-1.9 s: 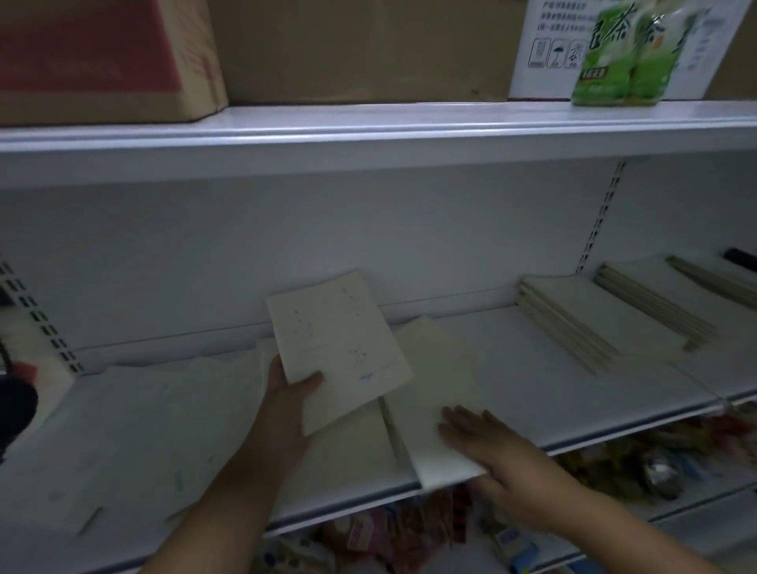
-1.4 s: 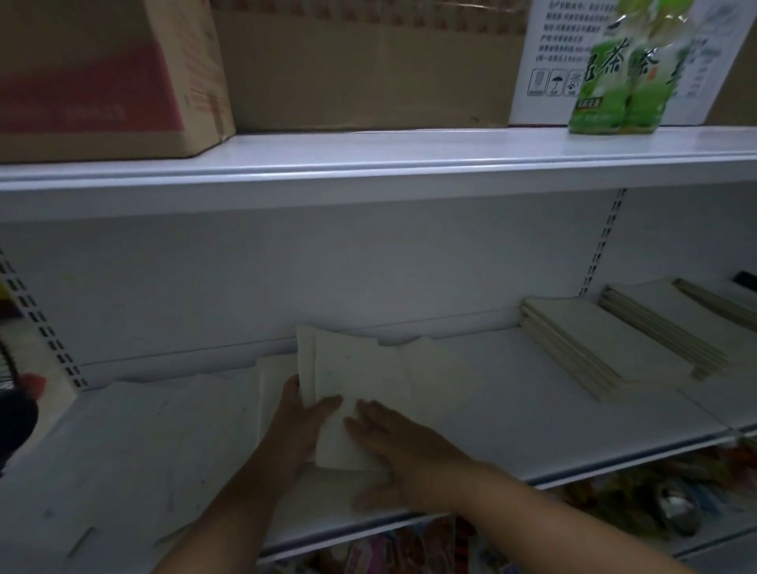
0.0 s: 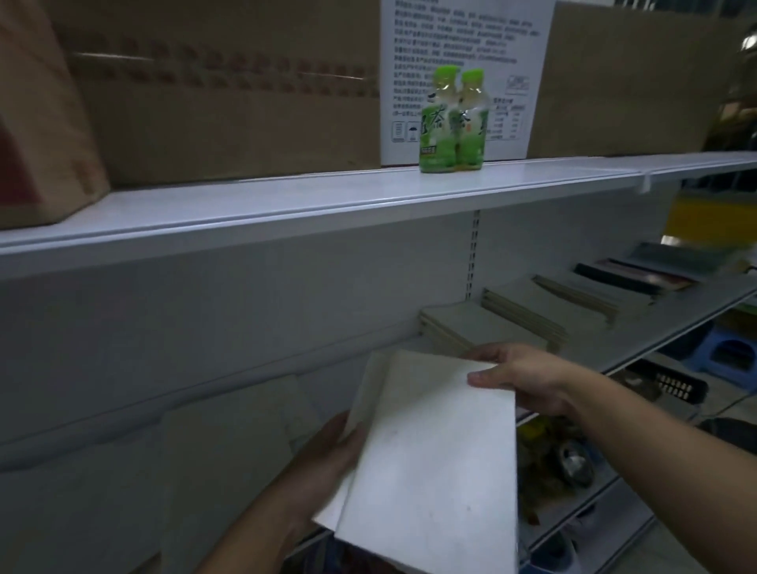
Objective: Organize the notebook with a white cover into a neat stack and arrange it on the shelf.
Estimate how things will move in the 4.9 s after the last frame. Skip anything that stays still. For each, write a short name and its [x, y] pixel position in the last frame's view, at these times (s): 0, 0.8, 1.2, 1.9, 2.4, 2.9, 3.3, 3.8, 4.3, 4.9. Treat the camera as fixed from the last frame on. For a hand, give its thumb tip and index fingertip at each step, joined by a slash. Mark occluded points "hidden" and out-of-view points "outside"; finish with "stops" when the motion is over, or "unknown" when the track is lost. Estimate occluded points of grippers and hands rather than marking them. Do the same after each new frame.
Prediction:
white notebook: [435, 462] [558, 370] [524, 333] [486, 334] [483, 329] hidden hidden hidden hidden hidden
white notebook: [225, 473] [225, 473] [225, 473] [225, 473] [225, 473] [225, 473] [225, 473] [244, 476] [241, 472] [84, 510]
white notebook: [296, 408] [296, 408] [296, 408] [296, 408] [296, 408] [296, 408] [296, 408] [296, 408] [249, 398] [257, 427]
left hand: [375, 421]/[378, 413] [545, 366]/[523, 350] [494, 325]/[491, 321] [465, 335]/[454, 319] [471, 327]/[460, 327] [449, 323]/[420, 323] [260, 445]/[221, 423] [187, 491]/[163, 476] [214, 465]/[209, 442] [49, 515]/[57, 483]
right hand: [465, 382]/[453, 368] [576, 353]/[567, 355] [540, 320]/[532, 314] [498, 314]/[493, 309] [501, 312]/[487, 301] [501, 307]/[496, 313] [357, 399]/[334, 368] [270, 442]/[254, 424] [249, 434]/[244, 408] [273, 414]/[293, 394]

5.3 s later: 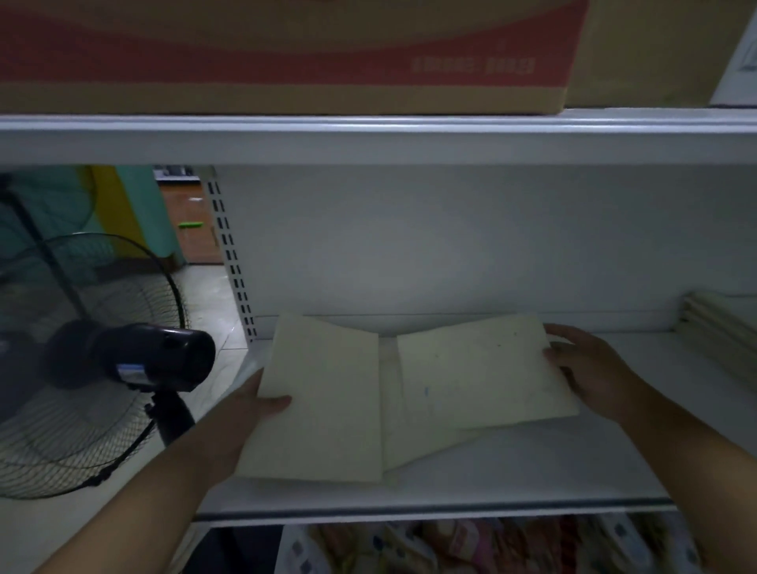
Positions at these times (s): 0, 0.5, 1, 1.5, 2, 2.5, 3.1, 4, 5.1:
white notebook: [319, 400] [285, 398] hidden hidden hidden hidden hidden hidden hidden
white notebook: [483, 373] [334, 461] [266, 413] [288, 419] [421, 473] [651, 531] outside hidden hidden
white notebook: [420, 443] [420, 443] [433, 392] [450, 429] [514, 434] [672, 538] outside outside outside
left hand: [295, 400]/[300, 371] [291, 421]/[298, 404] [224, 416]/[235, 384] [251, 417]/[261, 385] [400, 441]/[367, 418] [681, 548]/[671, 526] outside outside outside
right hand: [543, 353]/[533, 331] [378, 360]/[357, 338] [336, 464]/[377, 390] [445, 465]/[431, 436] [613, 419]/[573, 404] outside outside outside outside

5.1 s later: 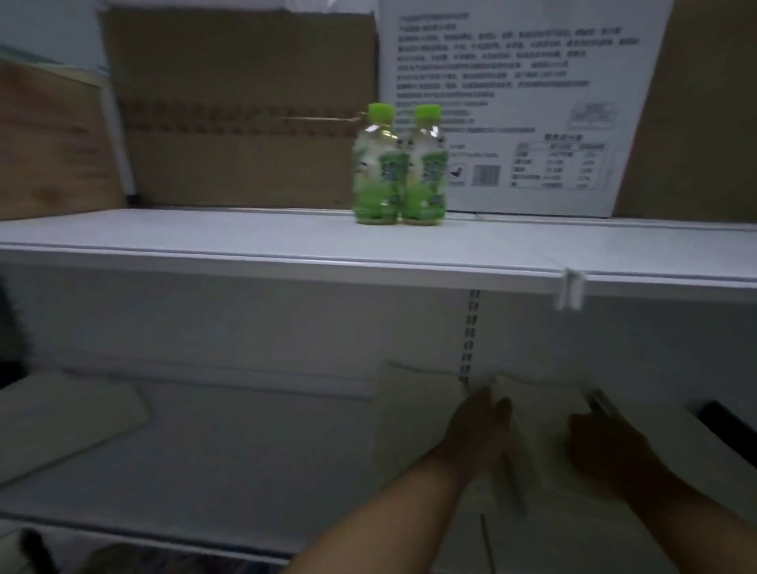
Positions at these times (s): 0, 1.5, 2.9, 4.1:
white notebook: [65, 426] [82, 450] outside outside
left hand: [510, 402]/[496, 400] [9, 430]/[24, 404] outside outside
right hand: [572, 452]/[577, 457] [69, 429]/[77, 429] outside outside

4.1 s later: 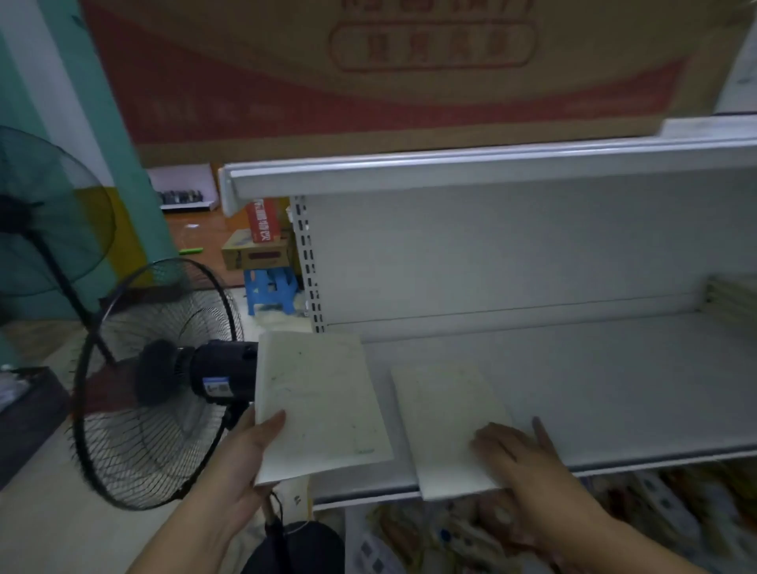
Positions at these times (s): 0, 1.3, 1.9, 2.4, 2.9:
white notebook: [319, 402] outside hidden hidden hidden
white notebook: [450, 426] outside outside outside outside
left hand: [289, 411]/[292, 390] outside outside outside outside
right hand: [491, 506]/[475, 457] outside outside outside outside

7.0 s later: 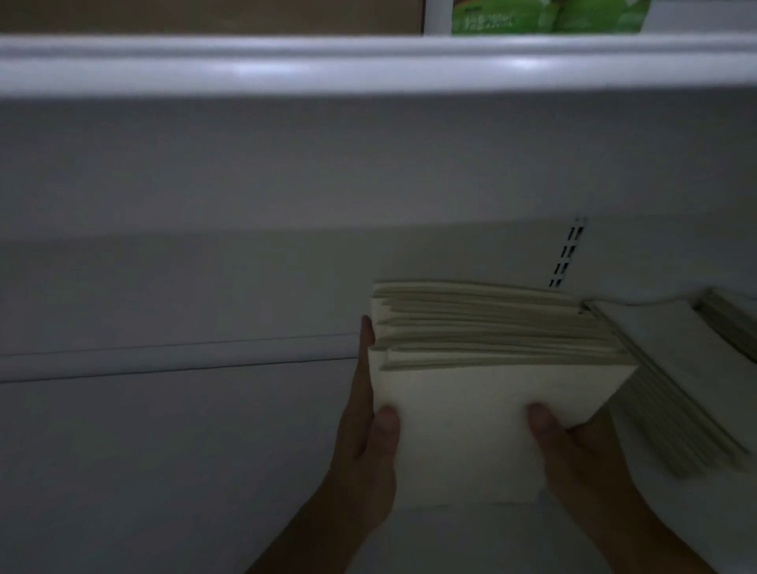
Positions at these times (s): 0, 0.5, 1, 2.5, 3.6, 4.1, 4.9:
stack of white notebooks: [479, 396] [483, 402] [480, 405] [503, 403] stops
left hand: [405, 479]/[407, 366] [400, 396]/[344, 296] [454, 430]/[366, 305] [485, 450]/[431, 402] [426, 414]/[415, 406] [436, 396]/[417, 366] [726, 366]/[694, 384]
right hand: [562, 430]/[536, 351] [535, 431]/[529, 360] [524, 437]/[530, 387] [550, 395]/[557, 408] [559, 423]/[554, 398] [633, 416]/[610, 398] [713, 367]/[707, 348]

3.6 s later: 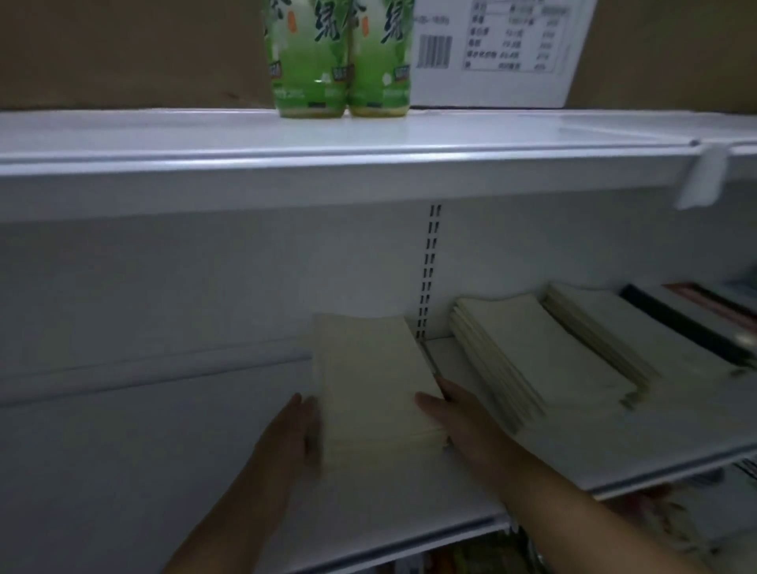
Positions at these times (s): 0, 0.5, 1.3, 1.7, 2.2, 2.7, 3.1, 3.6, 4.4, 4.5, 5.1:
stack of white notebooks: [535, 355] [535, 355] [521, 362] [524, 363] [554, 375] [554, 356] [573, 356] [556, 351] [501, 362] [503, 361] [508, 362]
left hand: [311, 401]/[310, 398] [308, 380]/[298, 358] [544, 338]/[530, 356] [549, 350]/[532, 357] [594, 385]/[546, 360] [588, 432]/[516, 355] [589, 399]/[513, 330] [569, 355]/[521, 326] [506, 441]/[464, 409] [494, 436]/[461, 398] [497, 431]/[486, 409]
right hand: [417, 394]/[411, 374] [457, 378]/[445, 367] [545, 342]/[548, 329] [547, 342]/[547, 329] [570, 320]/[554, 340] [610, 352]/[621, 314] [679, 366]/[606, 338] [573, 371]/[577, 340] [525, 315]/[510, 345] [544, 318]/[522, 344] [567, 427]/[549, 351]

